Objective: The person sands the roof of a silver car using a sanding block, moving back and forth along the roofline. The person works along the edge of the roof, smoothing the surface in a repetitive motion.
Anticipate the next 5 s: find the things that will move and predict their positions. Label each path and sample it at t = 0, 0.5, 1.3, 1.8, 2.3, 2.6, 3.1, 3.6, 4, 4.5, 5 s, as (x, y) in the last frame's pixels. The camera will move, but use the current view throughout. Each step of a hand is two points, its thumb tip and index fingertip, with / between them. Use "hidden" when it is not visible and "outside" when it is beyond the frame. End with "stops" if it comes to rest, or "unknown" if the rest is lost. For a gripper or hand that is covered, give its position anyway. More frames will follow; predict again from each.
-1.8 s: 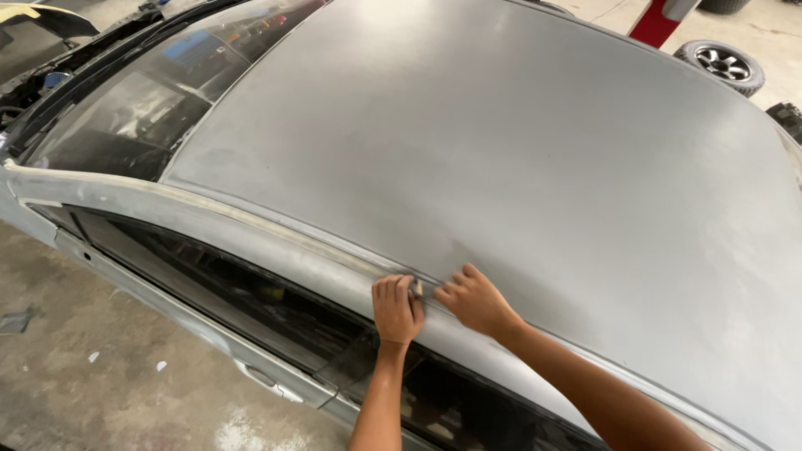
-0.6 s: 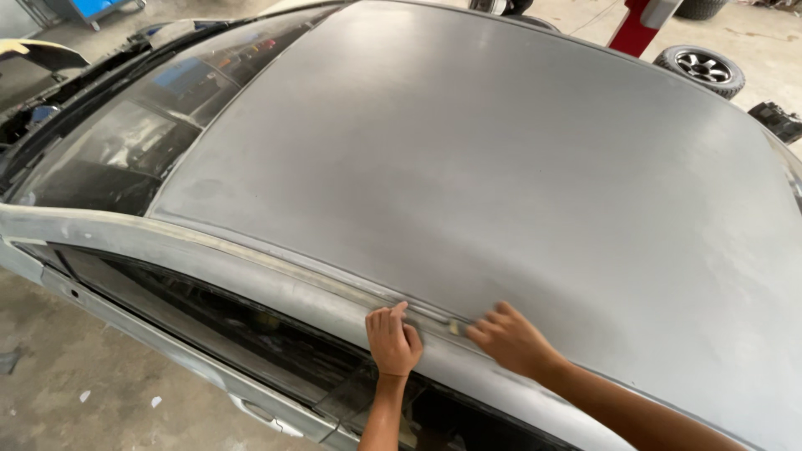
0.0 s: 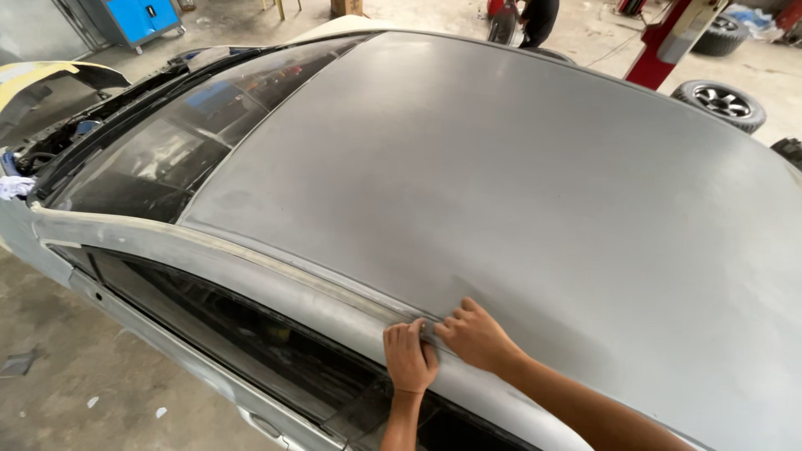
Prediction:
dark sanding block: (434, 330) (435, 326) (484, 326) (486, 280) (462, 271) (458, 274) (476, 282) (551, 301) (524, 327) (494, 334) (449, 321)
left hand: (422, 337)/(421, 320) (427, 336)/(425, 320) (433, 326)/(433, 311) (404, 316)/(411, 296) outside outside outside (235, 294)/(234, 281) (290, 280)/(301, 264) (291, 254)/(292, 252) (284, 256)/(286, 251)
right hand: (457, 337)/(460, 339) (459, 336)/(463, 338) (498, 341)/(505, 337) (491, 293)/(491, 276) (470, 286)/(479, 260) (471, 286)/(476, 266) (489, 295)/(499, 283) (560, 309)/(554, 298) (530, 342)/(534, 329) (502, 340)/(496, 326) (463, 332)/(454, 316)

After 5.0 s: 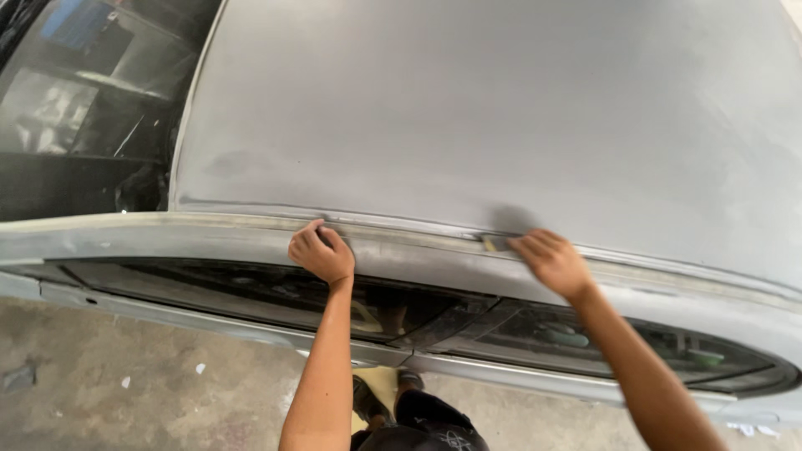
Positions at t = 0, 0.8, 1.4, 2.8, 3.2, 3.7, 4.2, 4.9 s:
dark sanding block: (503, 243) (502, 241) (506, 231) (472, 238) (479, 240) (472, 239) (472, 240) (532, 249)
left hand: (319, 221)/(319, 215) (407, 229)/(411, 205) (485, 234)/(493, 229) (463, 239)/(474, 235) (473, 235)/(482, 232) (471, 237)/(477, 234) (472, 237)/(482, 233) (522, 245)/(524, 244)
right hand: (517, 249)/(507, 238) (522, 247)/(512, 234) (621, 237)/(644, 225) (627, 270)/(628, 249) stops

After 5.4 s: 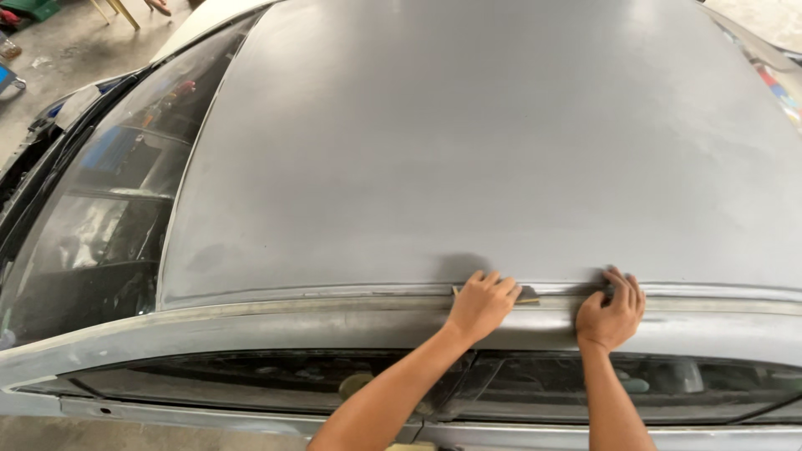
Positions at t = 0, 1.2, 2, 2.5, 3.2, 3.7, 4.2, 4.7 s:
dark sanding block: (514, 296) (430, 292) (480, 292) (469, 292) (482, 292) (514, 295) (521, 295) (523, 294)
left hand: (506, 291)/(514, 284) (427, 292)/(439, 284) (472, 291)/(490, 285) (458, 298)/(475, 286) (471, 289)/(485, 284) (502, 295)/(518, 287) (504, 299)/(518, 289) (505, 300)/(520, 288)

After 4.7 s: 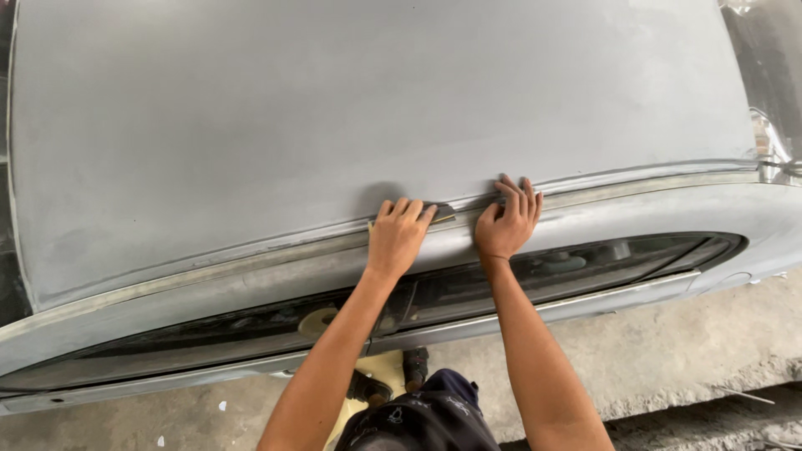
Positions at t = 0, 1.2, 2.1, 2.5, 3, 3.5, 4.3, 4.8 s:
dark sanding block: (431, 214) (376, 234) (375, 233) (390, 231) (383, 225) (359, 224) (338, 224) (324, 228)
left hand: (414, 224)/(427, 208) (360, 249)/(384, 220) (365, 250)/(392, 220) (377, 237)/(388, 223) (372, 239)/(388, 216) (348, 246)/(367, 220) (330, 244)/(343, 219) (316, 249)/(325, 224)

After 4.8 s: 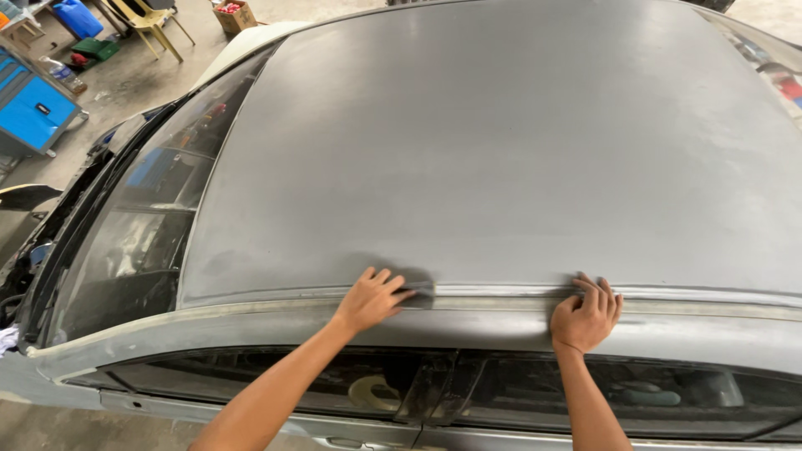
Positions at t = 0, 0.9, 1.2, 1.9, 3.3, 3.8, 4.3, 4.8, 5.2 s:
dark sanding block: (412, 293) (460, 296) (508, 295) (448, 300) (430, 294) (411, 292) (403, 291) (405, 297) (404, 305)
left hand: (402, 310)/(414, 290) (442, 311)/(459, 292) (483, 298)/(498, 286) (431, 303)/(454, 289) (418, 311)/(441, 289) (394, 306)/(416, 284) (391, 306)/(410, 282) (393, 309)/(412, 291) (396, 321)/(414, 295)
right hand: (585, 296)/(575, 283) (580, 297)/(576, 284) (579, 295)/(578, 279) (575, 296)/(575, 277) (572, 293)/(571, 273) (569, 290)/(571, 271) (575, 286)/(572, 266) (517, 279)/(528, 259) (529, 287)/(532, 272)

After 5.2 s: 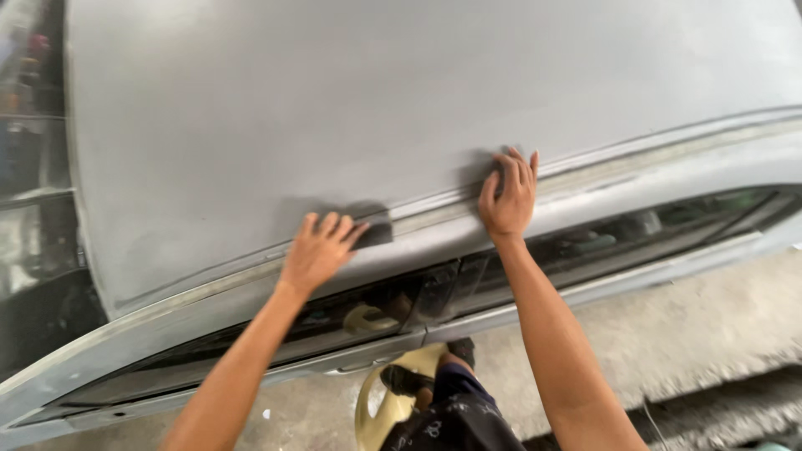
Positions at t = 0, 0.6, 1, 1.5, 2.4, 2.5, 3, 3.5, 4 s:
dark sanding block: (368, 231) (412, 212) (391, 220) (445, 208) (478, 193) (513, 182) (540, 177) (500, 186) (521, 190)
left hand: (365, 249)/(376, 217) (389, 228)/(393, 210) (371, 243)/(390, 212) (427, 227)/(442, 198) (456, 202)/(475, 179) (493, 193)/(501, 176) (506, 196)/(505, 191) (510, 197)/(499, 200) (507, 193)/(513, 176)
right hand: (499, 171)/(499, 155) (625, 131)/(635, 112) (596, 143)/(606, 115) (586, 161)/(585, 131) (590, 151)/(592, 127) (593, 148)/(593, 124) (597, 154)/(597, 128) (669, 141)/(676, 122) (666, 135)/(677, 120)

